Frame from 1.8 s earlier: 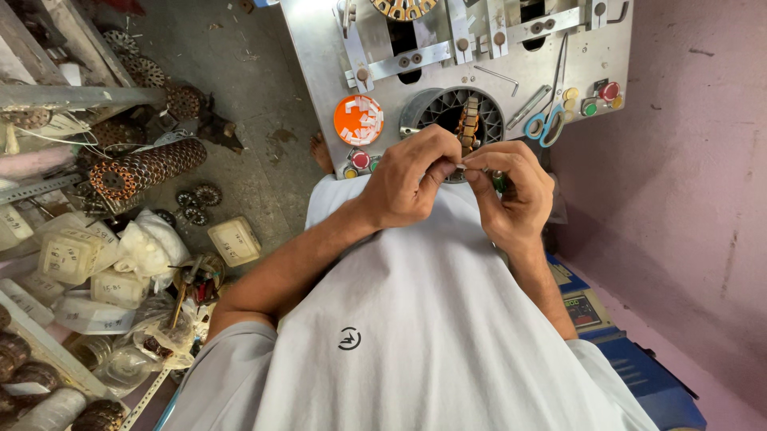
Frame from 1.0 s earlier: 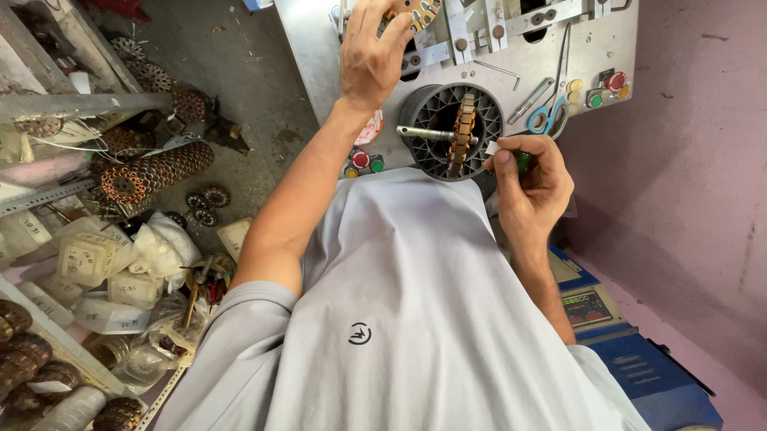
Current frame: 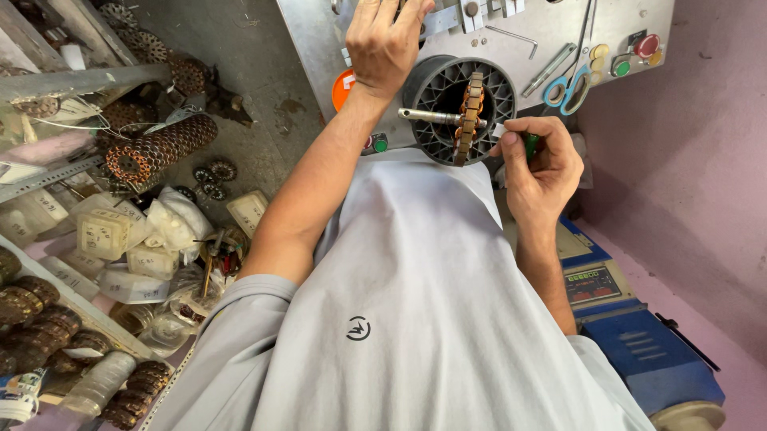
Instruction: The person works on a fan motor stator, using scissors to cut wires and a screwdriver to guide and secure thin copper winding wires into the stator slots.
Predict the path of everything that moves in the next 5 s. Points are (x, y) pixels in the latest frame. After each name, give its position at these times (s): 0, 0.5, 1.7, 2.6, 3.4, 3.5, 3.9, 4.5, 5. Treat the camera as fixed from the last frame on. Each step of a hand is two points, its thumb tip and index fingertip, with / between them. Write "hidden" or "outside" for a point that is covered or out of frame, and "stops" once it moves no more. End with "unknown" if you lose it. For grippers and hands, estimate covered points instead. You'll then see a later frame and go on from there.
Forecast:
copper-wound stator with steel shaft: (469, 119) (469, 119) (469, 119) (475, 123) (461, 134) (460, 133) (464, 136) (472, 128) (475, 124)
green-handled screwdriver: (531, 144) (531, 145) (526, 160) (510, 160) (530, 132) (530, 129) (517, 130) (551, 142) (537, 137)
small white insulation paper piece: (499, 129) (499, 130) (492, 132) (488, 126) (482, 133) hidden hidden hidden hidden
left hand: (428, 3)/outside outside (432, 36)/(429, 26) (465, 129)/(492, 106) (464, 141)/(481, 114) (464, 141)/(481, 113) (462, 131)/(486, 109) (480, 167)/(497, 68) (482, 171)/(494, 52)
right hand: (508, 129)/(510, 127) (509, 129)/(512, 127) (495, 138)/(505, 134) (488, 133)/(494, 130) (483, 134)/(491, 127) (483, 131)/(492, 124) (491, 131)/(505, 121) (538, 136)/(580, 123) (517, 134)/(567, 118)

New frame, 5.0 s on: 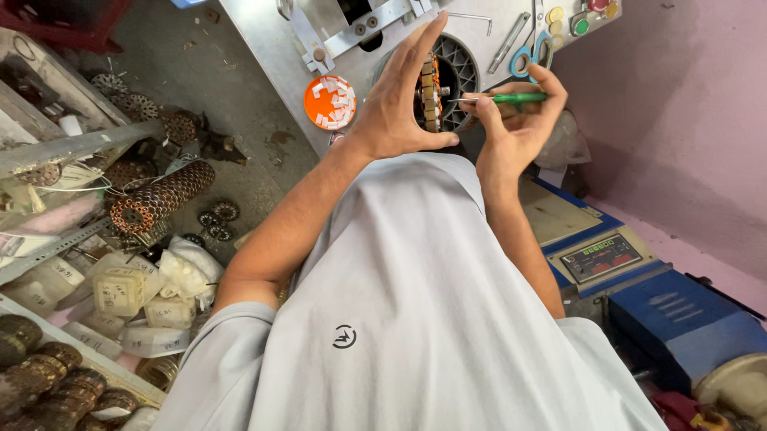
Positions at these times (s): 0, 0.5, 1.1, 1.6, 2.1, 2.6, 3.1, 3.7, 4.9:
copper-wound stator with steel shaft: (430, 92) (439, 95) (438, 89) (435, 92) (436, 92) (440, 91) (450, 89) (408, 102) (408, 102)
green-handled screwdriver: (503, 98) (497, 82) (497, 118) (470, 123) (478, 100) (504, 61) (502, 92) (467, 64) (455, 162)
left hand: (455, 142)/(434, 18) (454, 142)/(461, 45) (419, 105)/(454, 67) (431, 108)/(447, 73) (428, 97)/(450, 64) (441, 85)/(459, 60) (439, 82)/(457, 53) (280, 119)/(273, 110) (391, 140)/(389, 128)
right hand: (483, 99)/(528, 72) (487, 84)/(513, 59) (473, 114)/(524, 107) (460, 123)/(489, 136) (466, 97)/(490, 90) (482, 61)/(512, 37) (488, 91)/(517, 73) (445, 66)/(485, 30) (414, 148)/(421, 137)

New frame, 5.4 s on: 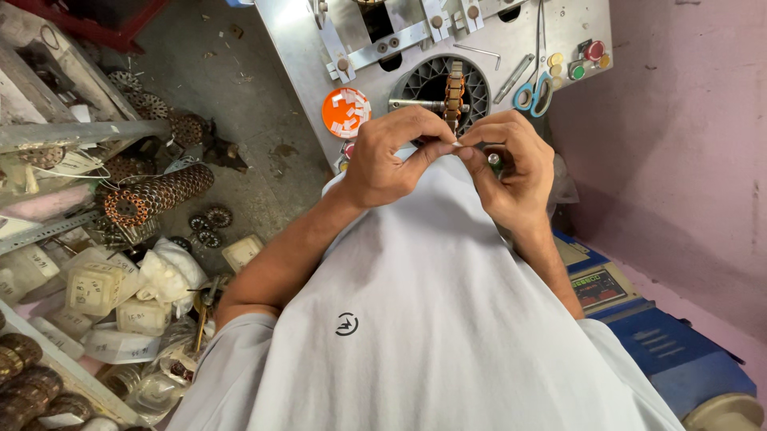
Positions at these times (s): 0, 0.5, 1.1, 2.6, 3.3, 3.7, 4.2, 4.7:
copper-wound stator with steel shaft: (454, 101) (454, 101) (454, 101) (461, 113) (461, 114) (461, 116) (460, 120) (455, 124)
green-handled screwdriver: (494, 160) (502, 159) (513, 146) (497, 153) (487, 156) (484, 148) (497, 136) (508, 126)
small white insulation paper piece: (457, 144) (450, 147) (472, 136) (471, 122) (471, 123) (472, 116) hidden hidden
left hand: (450, 144)/(447, 135) (431, 140)/(428, 133) (372, 100)/(368, 94) (456, 125)/(477, 94) (454, 114)/(478, 92) (456, 113)/(476, 94) (457, 118)/(473, 96) (453, 131)/(468, 96)
right hand: (458, 149)/(470, 139) (465, 150)/(471, 143) (478, 134)/(481, 130) (474, 128)/(482, 123) (471, 131)/(478, 126) (473, 128)/(473, 119) (475, 128)/(476, 120) (468, 129)/(478, 123)

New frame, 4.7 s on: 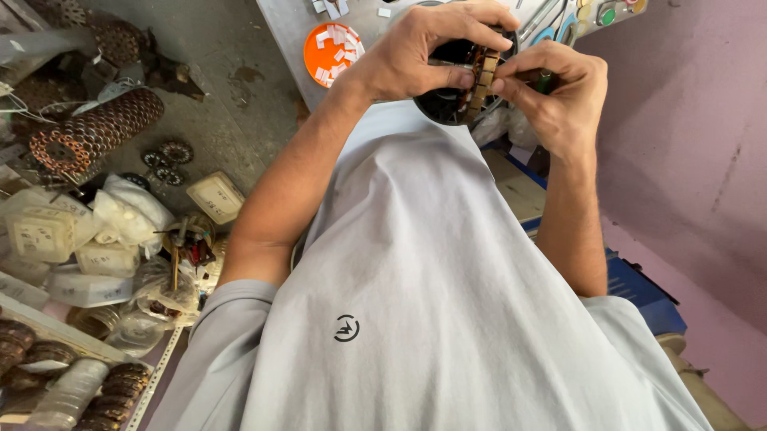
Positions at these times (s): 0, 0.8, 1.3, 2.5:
copper-wound stator with steel shaft: (482, 81) (478, 70) (474, 67) (484, 69)
green-handled screwdriver: (543, 81) (521, 79) (567, 77) (539, 90)
left hand: (477, 88)/(502, 43) (457, 68)/(494, 34) (477, 107)/(507, 27) (477, 64)/(508, 35)
right hand: (492, 82)/(505, 75) (496, 78)/(512, 57) (568, 65)/(596, 59) (520, 76)/(559, 99)

